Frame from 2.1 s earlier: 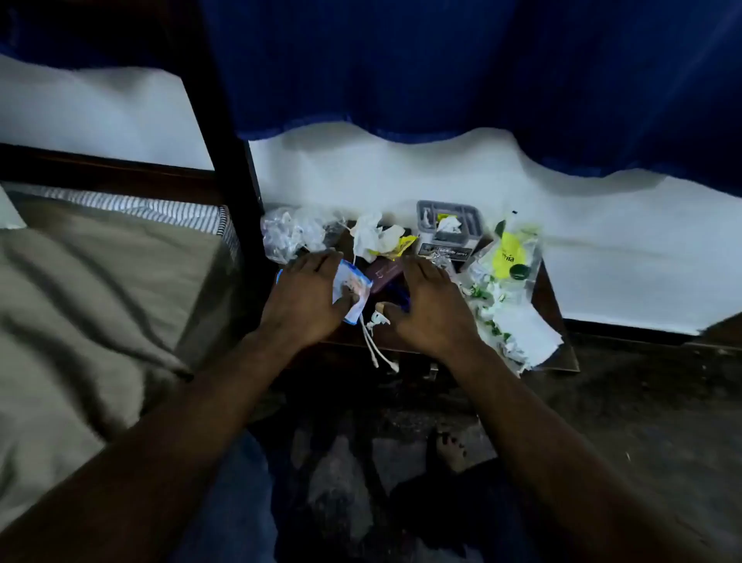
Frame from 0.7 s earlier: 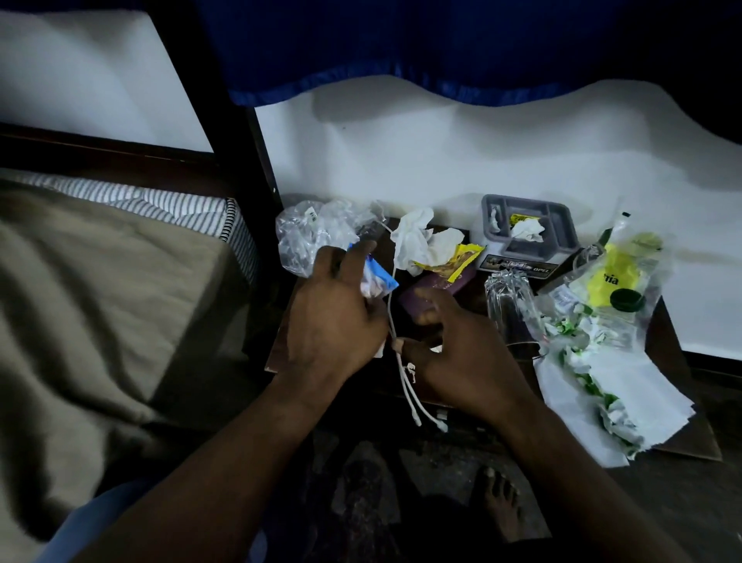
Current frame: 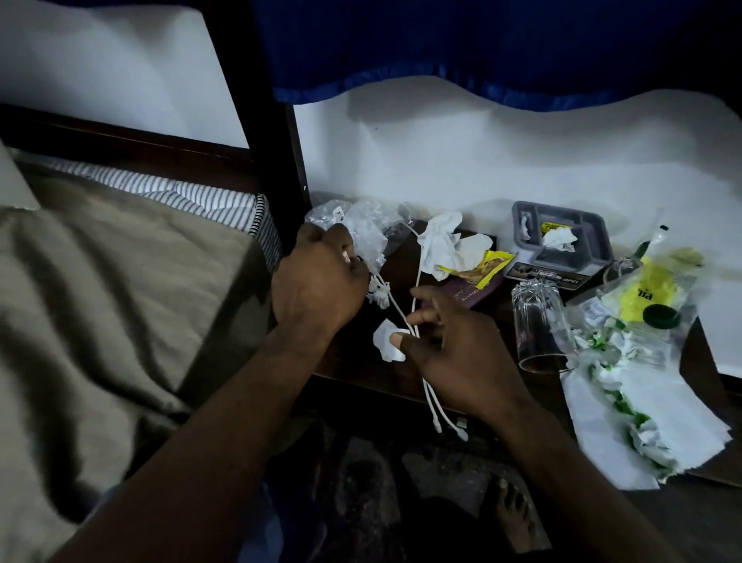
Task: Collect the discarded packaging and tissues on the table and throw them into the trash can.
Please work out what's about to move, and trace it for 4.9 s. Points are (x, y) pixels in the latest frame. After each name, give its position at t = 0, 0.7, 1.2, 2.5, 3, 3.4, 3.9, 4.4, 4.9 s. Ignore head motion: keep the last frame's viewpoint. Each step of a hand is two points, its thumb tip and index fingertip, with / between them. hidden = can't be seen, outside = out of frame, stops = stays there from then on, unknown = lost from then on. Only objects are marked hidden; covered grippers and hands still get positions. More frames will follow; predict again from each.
blue and white wrapper: hidden hidden (398, 310) (530, 363) (542, 355) (529, 350) (520, 355) (527, 368) (528, 362)
crumpled clear plastic bag: (359, 226) (359, 209) (445, 217) (541, 315) (550, 313) (539, 312) (543, 327) (541, 298) (541, 297)
clear pouch with yellow-green label: (649, 293) (649, 293) (649, 293) (649, 293) (666, 279) (678, 225) (600, 266) (599, 271) (597, 276)
left hand: (357, 259)/(349, 252) (365, 234)/(343, 216) (415, 242)/(406, 232) (590, 262)/(529, 298) (566, 273)/(532, 290) (554, 268)/(522, 285) (607, 264)/(590, 251) (591, 292)/(583, 291) (587, 289)/(600, 271)
right hand: (393, 336)/(408, 288) (405, 328)/(422, 280) (450, 273)/(487, 226) (600, 327)/(604, 291) (605, 302)/(621, 262) (658, 252)/(688, 234) (620, 279)/(630, 266) (570, 252)/(553, 266) (611, 233)/(563, 261)

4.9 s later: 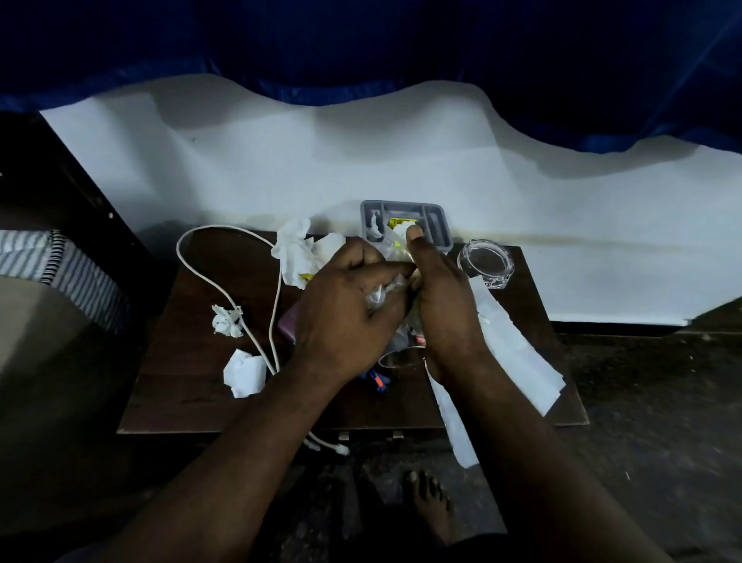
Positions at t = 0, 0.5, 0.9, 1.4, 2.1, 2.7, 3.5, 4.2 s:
blue and white wrapper: (361, 368) (360, 362) (357, 356) (339, 356) (299, 313) (295, 333) (260, 303) (238, 305)
crumpled clear plastic bag: (384, 295) (381, 286) (377, 283) (362, 275) (289, 248) (301, 262) (265, 259) (205, 262)
clear pouch with yellow-green label: (423, 266) (423, 271) (426, 282) (396, 288) (343, 291) (327, 309) (288, 331) (295, 275)
left hand: (401, 283)/(412, 263) (422, 269)/(388, 232) (415, 265)/(397, 263) (395, 259)/(380, 259) (265, 238)/(265, 213) (286, 238)/(305, 232) (256, 201)/(252, 253) (225, 271)/(225, 251)
right hand: (410, 226)/(387, 258) (428, 242)/(431, 247) (432, 253)/(423, 220) (403, 233)/(351, 250) (306, 267)/(332, 279) (307, 252)/(298, 255) (267, 259)/(252, 262) (278, 271)/(280, 262)

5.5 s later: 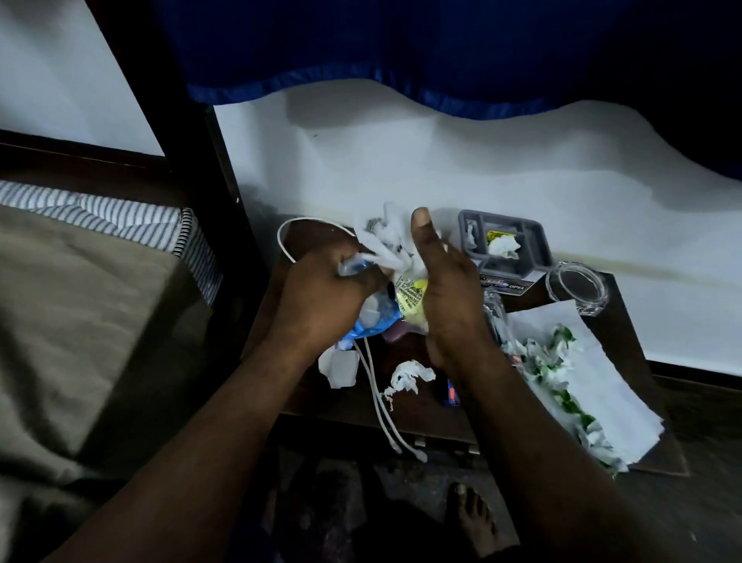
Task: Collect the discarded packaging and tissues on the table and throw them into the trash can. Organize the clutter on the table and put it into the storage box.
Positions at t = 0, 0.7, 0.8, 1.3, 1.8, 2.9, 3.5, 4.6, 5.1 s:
blue and white wrapper: (373, 316) (468, 358) (478, 354) (552, 387) hidden outside outside hidden hidden
crumpled clear plastic bag: (357, 269) (463, 303) (465, 302) (557, 361) (732, 405) hidden hidden hidden hidden
clear pouch with yellow-green label: (412, 300) (524, 375) (553, 400) (665, 437) outside hidden hidden outside hidden
large crumpled white tissue: (388, 241) (526, 320) (544, 338) (629, 363) hidden outside outside outside hidden
left hand: (388, 266)/(382, 262) (493, 314)/(479, 291) (505, 307)/(484, 300) (586, 311)/(529, 341) outside/(723, 433) outside outside outside (519, 409)/(551, 382)
right hand: (411, 216)/(388, 239) (508, 311)/(522, 301) (530, 330)/(535, 316) (675, 299)/(591, 336) (715, 375)/(692, 379) outside outside outside (547, 413)/(559, 404)

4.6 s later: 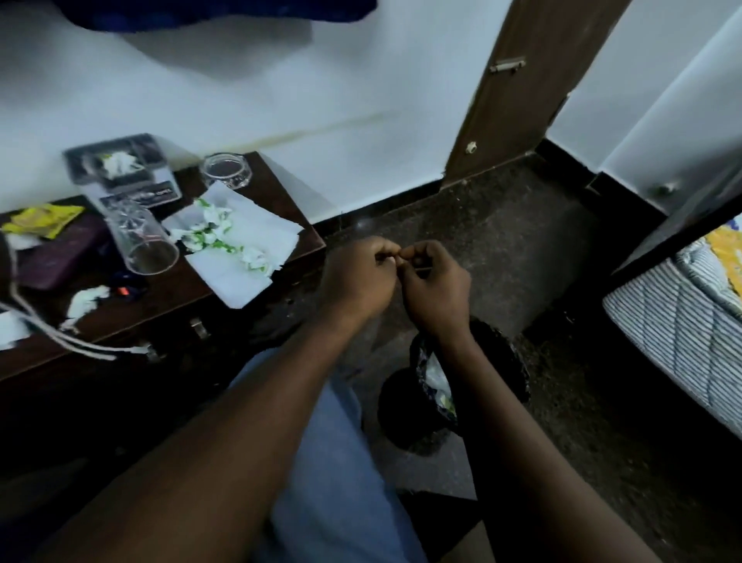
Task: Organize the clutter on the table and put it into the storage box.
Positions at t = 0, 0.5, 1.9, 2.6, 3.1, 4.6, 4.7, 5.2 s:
yellow snack wrapper: (42, 219) (42, 219) (60, 208) (47, 243) hidden hidden hidden hidden
left hand: (392, 257)/(400, 249) (83, 248)/(100, 220) (84, 230)/(66, 227) outside outside outside outside outside
right hand: (402, 262)/(403, 259) (98, 239)/(104, 229) (75, 242)/(59, 224) (15, 237)/(9, 213) (0, 258)/outside (6, 285)/(15, 276) (9, 285)/(18, 276) (16, 278)/(27, 269)

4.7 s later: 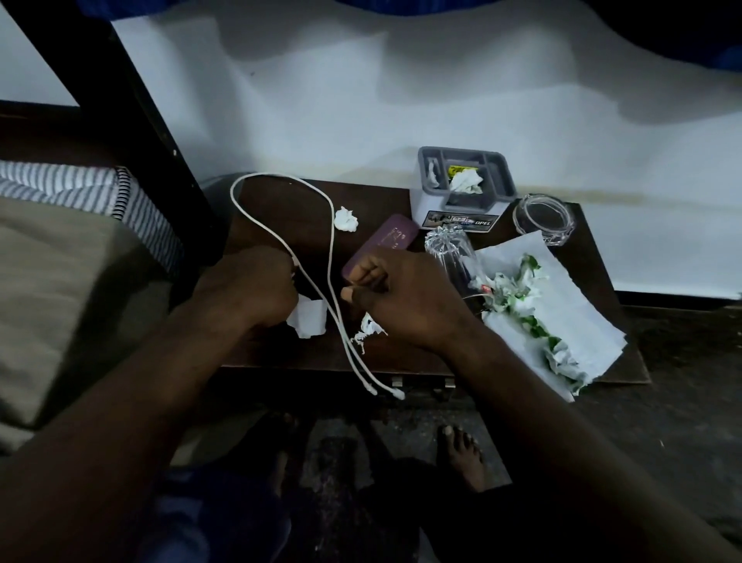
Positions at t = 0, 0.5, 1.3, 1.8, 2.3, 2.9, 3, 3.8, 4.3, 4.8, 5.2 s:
small crumpled tissue: (294, 274) (303, 243) hidden hidden hidden hidden hidden hidden hidden hidden hidden
small folded tissue piece: (307, 316) (307, 316) (312, 316) (297, 260) (279, 235) (280, 227) (287, 229) hidden hidden hidden hidden
small tissue ball: (345, 219) (345, 219) (345, 219) (345, 219) (337, 215) (349, 206) (359, 220) (476, 319) (589, 315) (593, 311) (579, 295)
twisted tissue scrap: (369, 329) (369, 329) (369, 329) (369, 329) (369, 329) (369, 329) (369, 329) (396, 328) (410, 322) (416, 299) (422, 278)
left hand: (281, 291)/(288, 277) (300, 251)/(312, 238) (317, 331)/(301, 297) (307, 270)/(296, 258) (315, 250)/(298, 254) (335, 236)/(304, 248) (348, 237)/(302, 255) (391, 339)/(372, 313) (411, 346)/(407, 311) (414, 328)/(400, 310) (449, 295)/(433, 288)
right hand: (346, 291)/(355, 283) (356, 288)/(366, 280) (337, 290)/(347, 283) (338, 265)/(343, 256) (330, 255)/(333, 230) (345, 240)/(351, 215) (360, 236)/(357, 216) (471, 324)/(481, 320) (558, 320)/(580, 321) (588, 323)/(567, 318) (535, 290)/(561, 307)

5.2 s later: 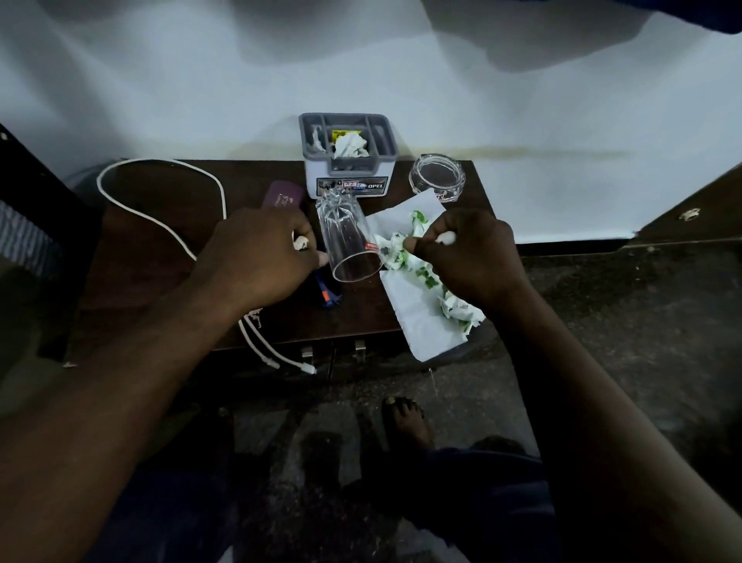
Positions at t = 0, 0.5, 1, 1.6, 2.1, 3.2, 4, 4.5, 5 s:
twisted tissue scrap: (300, 241) (337, 222) (343, 228) hidden hidden hidden hidden hidden hidden
crumpled green and white paper scraps: (422, 267) (410, 250) (417, 240) (412, 235) (432, 277) (462, 309) (486, 250) (444, 311) (443, 278)
left hand: (327, 255)/(311, 249) (332, 239)/(357, 231) (348, 236)/(359, 230) (416, 237)/(406, 214) (426, 251)/(402, 243) (409, 309)/(409, 287) (434, 237)/(423, 230) (433, 244)/(434, 206) (407, 221)/(407, 202)
right hand: (407, 238)/(430, 251) (433, 255)/(409, 220) (425, 230)/(424, 215) (415, 205)/(405, 203) (402, 199)/(433, 251) (457, 311)/(446, 304) (460, 246)/(482, 252) (426, 314)/(411, 283) (420, 263)/(450, 278)

